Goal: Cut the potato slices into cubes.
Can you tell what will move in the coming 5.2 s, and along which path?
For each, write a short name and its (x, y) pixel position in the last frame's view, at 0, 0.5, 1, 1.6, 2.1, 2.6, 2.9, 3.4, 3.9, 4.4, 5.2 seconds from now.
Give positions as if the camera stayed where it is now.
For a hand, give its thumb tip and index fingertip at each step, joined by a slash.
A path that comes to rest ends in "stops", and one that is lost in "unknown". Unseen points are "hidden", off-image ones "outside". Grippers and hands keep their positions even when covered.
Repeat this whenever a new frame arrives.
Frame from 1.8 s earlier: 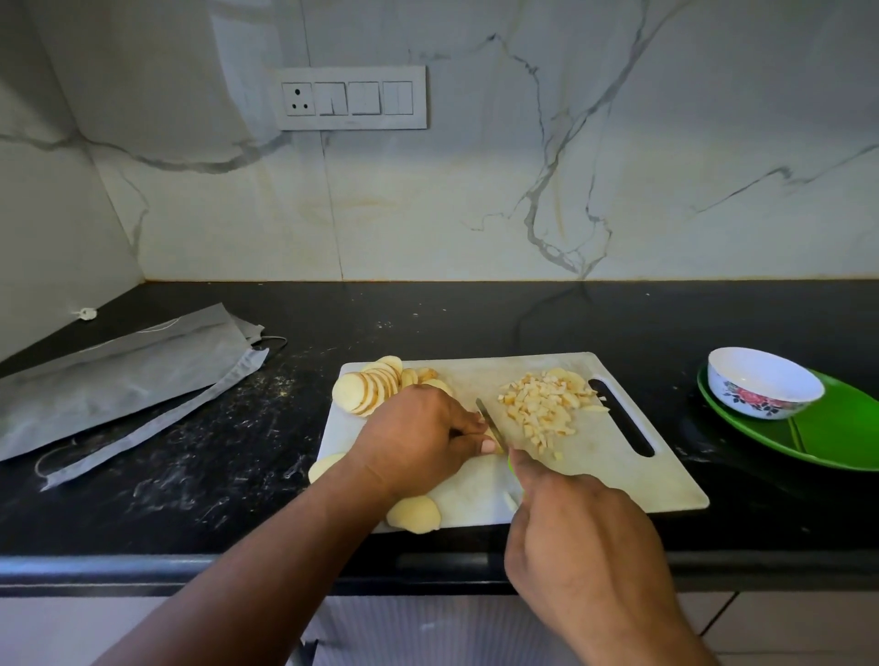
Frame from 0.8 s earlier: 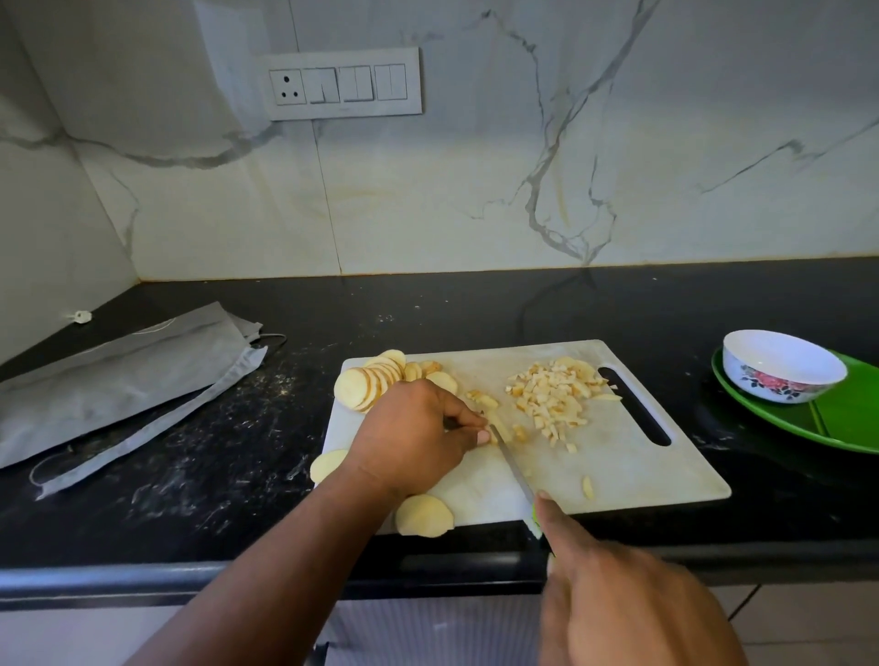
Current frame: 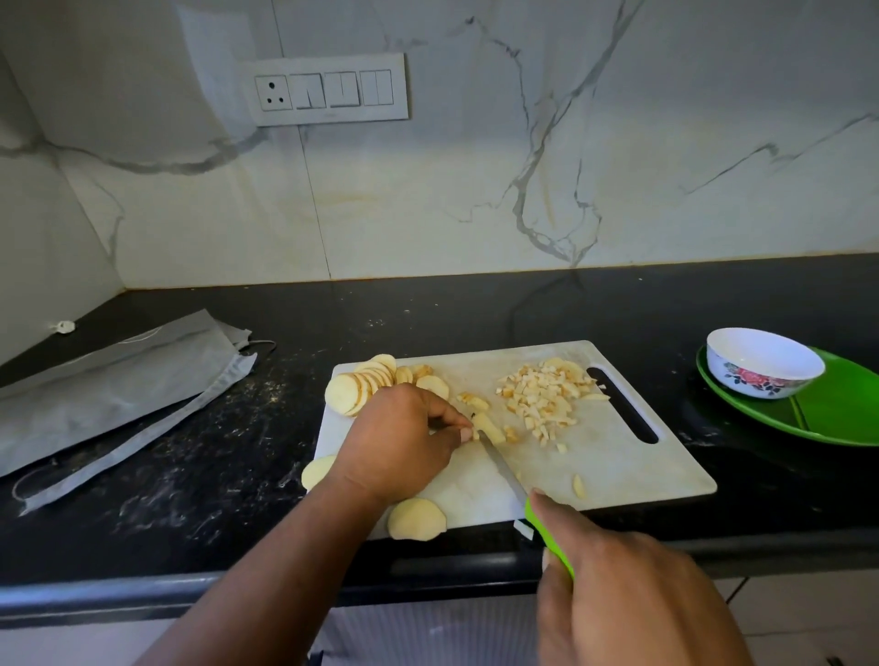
green-handled knife: (530, 508) (514, 478) (542, 465) (559, 484) (666, 478) (637, 463) (609, 440) (589, 438) (585, 441) (587, 443) (540, 470)
round potato slice: (418, 519) (418, 519) (418, 519) (418, 519) (418, 519) (419, 543) (410, 523) (468, 425) (467, 445) (467, 445) (473, 440)
small round potato slice: hidden hidden hidden hidden hidden hidden hidden (414, 550) (416, 554) (372, 420) hidden
left hand: (467, 424)/(473, 421) (447, 392)/(453, 388) (460, 401)/(465, 399) (471, 415)/(483, 392) (481, 418)/(485, 407) (456, 528)/(458, 465) (429, 545)/(428, 503) (490, 437)/(484, 391) (426, 624)/(436, 531) (384, 413)/(352, 451) (464, 443)/(470, 430)
right hand: (520, 527)/(518, 436) (513, 492)/(509, 421) (542, 478)/(534, 414) (568, 512)/(544, 451) (704, 483)/(699, 491) (677, 477)/(665, 477) (645, 453)/(634, 450) (621, 456)/(612, 451) (619, 457)/(613, 454) (620, 457)/(611, 453) (568, 510)/(544, 469)

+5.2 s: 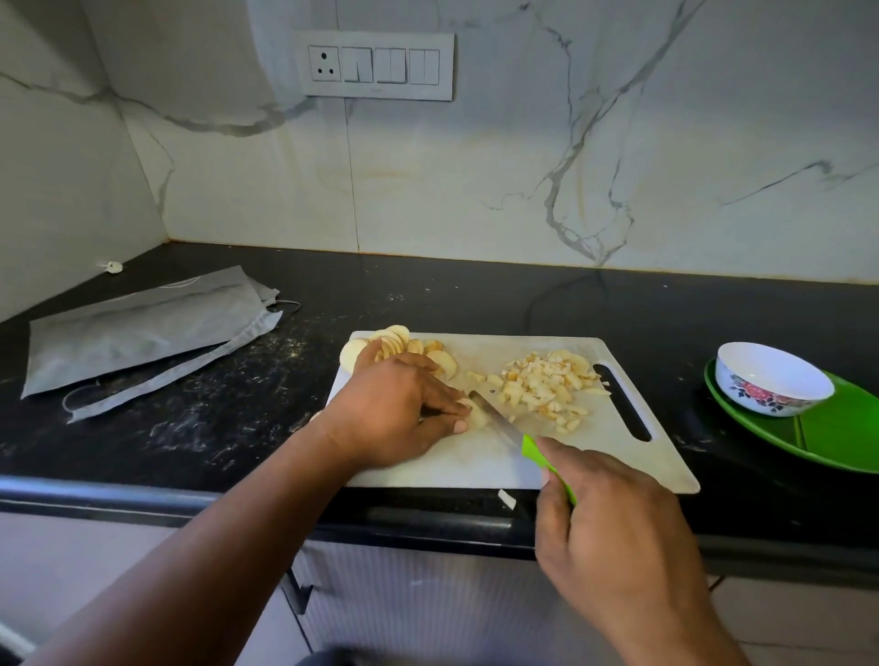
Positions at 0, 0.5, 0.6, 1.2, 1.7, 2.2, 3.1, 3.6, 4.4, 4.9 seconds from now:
green-handled knife: (529, 446) (529, 461) (509, 444) (510, 443) (518, 468) (525, 505) (478, 452) (546, 497) (582, 475) (565, 463)
round potato slice: (471, 413) (466, 413) (467, 413) (465, 413) (462, 416) (465, 415) (464, 413) (464, 416) (475, 430) (471, 431)
left hand: (463, 416)/(471, 405) (465, 418)/(458, 409) (463, 417)/(458, 409) (465, 417)/(454, 419) (460, 418)/(455, 421) (458, 419)/(456, 426) (444, 435)/(456, 397) (448, 424)/(455, 416) (493, 430)/(497, 416) (447, 456)/(469, 404)
right hand: (549, 485)/(533, 446) (537, 524)/(531, 474) (511, 507)/(509, 459) (515, 505)/(507, 462) (521, 542)/(512, 490) (523, 587)/(512, 522) (471, 511)/(474, 468) (542, 583)/(532, 514) (582, 512)/(570, 471) (568, 483)/(559, 441)

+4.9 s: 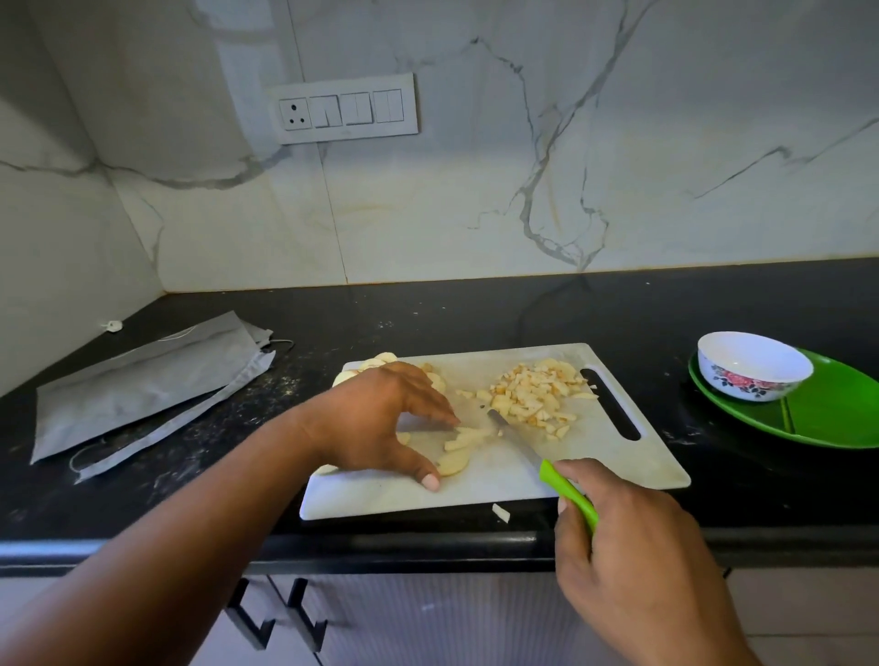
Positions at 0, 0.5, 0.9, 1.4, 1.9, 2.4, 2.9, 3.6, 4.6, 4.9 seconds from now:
green-handled knife: (548, 471) (536, 474) (517, 471) (526, 526) (496, 483) (509, 486) (495, 505) (492, 503) (530, 467) (498, 465)
round potato slice: (460, 449) (467, 441) (478, 444) (480, 444) (472, 439) (475, 438) (467, 443) (473, 444) hidden hidden
left hand: (439, 477)/(459, 423) (463, 454)/(465, 410) (463, 434)/(469, 419) (470, 436)/(472, 429) (452, 434)/(468, 429) (462, 432)/(461, 424) (448, 435)/(461, 424) (447, 429)/(458, 423) (352, 366)/(368, 351) (326, 401)/(333, 400)
right hand: (551, 491)/(541, 450) (542, 538)/(535, 487) (523, 554)/(518, 495) (520, 617)/(520, 555) (481, 531)/(486, 473) (497, 537)/(493, 493) (494, 515)/(489, 454) (490, 514)/(488, 466) (525, 478)/(528, 449) (499, 480)/(498, 447)

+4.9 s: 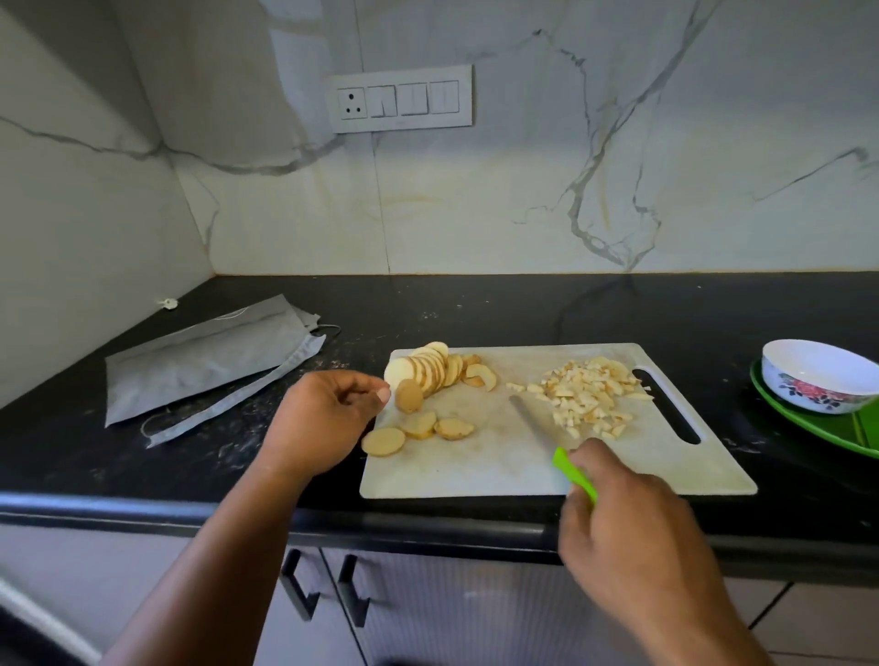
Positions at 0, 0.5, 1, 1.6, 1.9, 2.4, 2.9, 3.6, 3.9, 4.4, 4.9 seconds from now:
green-handled knife: (562, 459) (582, 449) (586, 451) (548, 442) (578, 479) (574, 489) (565, 495) (567, 499) (569, 456) (532, 479) (572, 472)
round potato slice: (383, 441) (448, 430) (509, 420) (511, 420) (510, 416) (509, 417) (509, 416) (509, 420) (509, 425) (508, 429) (508, 433)
left hand: (384, 386)/(390, 386) (388, 395)/(380, 419) (516, 406)/(510, 387) (515, 415)/(509, 411) (516, 417)/(504, 412) (497, 415)/(490, 423) (501, 416)/(498, 422) (491, 420)/(483, 428) (493, 436)/(497, 418) (481, 447)/(475, 478) (488, 436)/(490, 433)
right hand: (563, 473)/(562, 441) (584, 473)/(584, 444) (586, 467)/(579, 431) (550, 462)/(541, 411) (577, 491)/(561, 426) (571, 556)/(551, 500) (554, 580)/(546, 522) (572, 576)/(557, 517) (574, 473)/(566, 425) (543, 509)/(533, 471) (591, 495)/(577, 443)

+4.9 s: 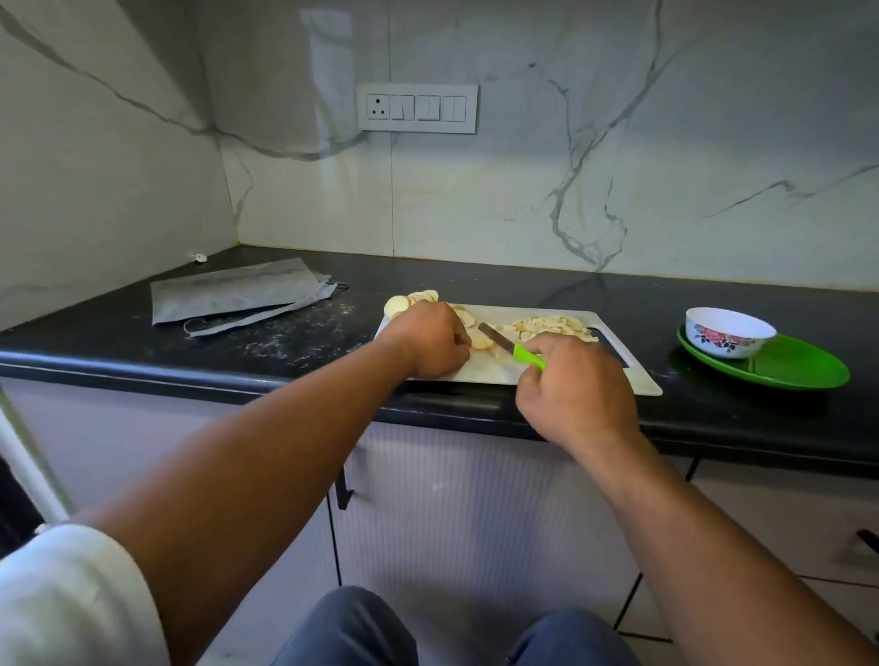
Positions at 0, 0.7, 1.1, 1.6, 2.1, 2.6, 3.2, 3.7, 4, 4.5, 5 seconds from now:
green-handled knife: (521, 353) (532, 330) (530, 330) (531, 332) (531, 351) (521, 363) (508, 350) (510, 377) (507, 351) (501, 345) (495, 356)
round potato slice: (478, 339) (483, 343) (490, 350) (493, 346) (496, 350) (496, 353) (492, 348) (491, 351) (493, 350) (490, 349) (486, 353)
left hand: (463, 345)/(465, 349) (478, 348)/(496, 338) (493, 338)/(482, 341) (488, 350)/(495, 341) (496, 344)/(490, 341) (493, 343)/(488, 348) (481, 339)/(483, 341) stops
right hand: (532, 364)/(526, 336) (544, 341)/(542, 318) (541, 342)/(542, 320) (541, 343)/(540, 322) (538, 356)/(539, 334) (519, 375)/(523, 353) (509, 360)/(511, 338) (507, 388)/(509, 370) (504, 360)/(509, 334) (498, 354)/(505, 332) (490, 366)/(495, 351)

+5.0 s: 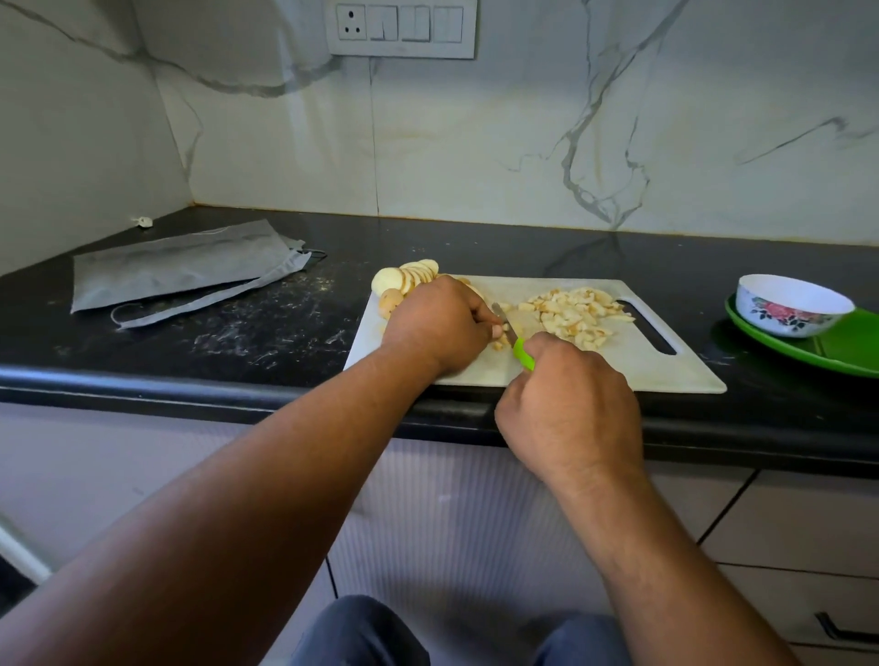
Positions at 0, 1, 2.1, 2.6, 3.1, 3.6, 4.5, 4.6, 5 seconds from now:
green-handled knife: (521, 350) (523, 354) (540, 324) (514, 347) (535, 342) (543, 314) (534, 316) stops
left hand: (495, 321)/(494, 323) (491, 320)/(492, 326) (497, 307)/(499, 312) (450, 274)/(466, 262) (409, 215)/(426, 209) (438, 296)/(405, 253) (431, 291)/(404, 262) (432, 293)/(405, 265) (412, 243)/(407, 252)
right hand: (515, 364)/(520, 343) (517, 365)/(522, 335) (546, 329)/(551, 307) (511, 355)/(518, 328) (534, 352)/(538, 323) (550, 323)/(551, 300) (535, 329)/(542, 303) stops

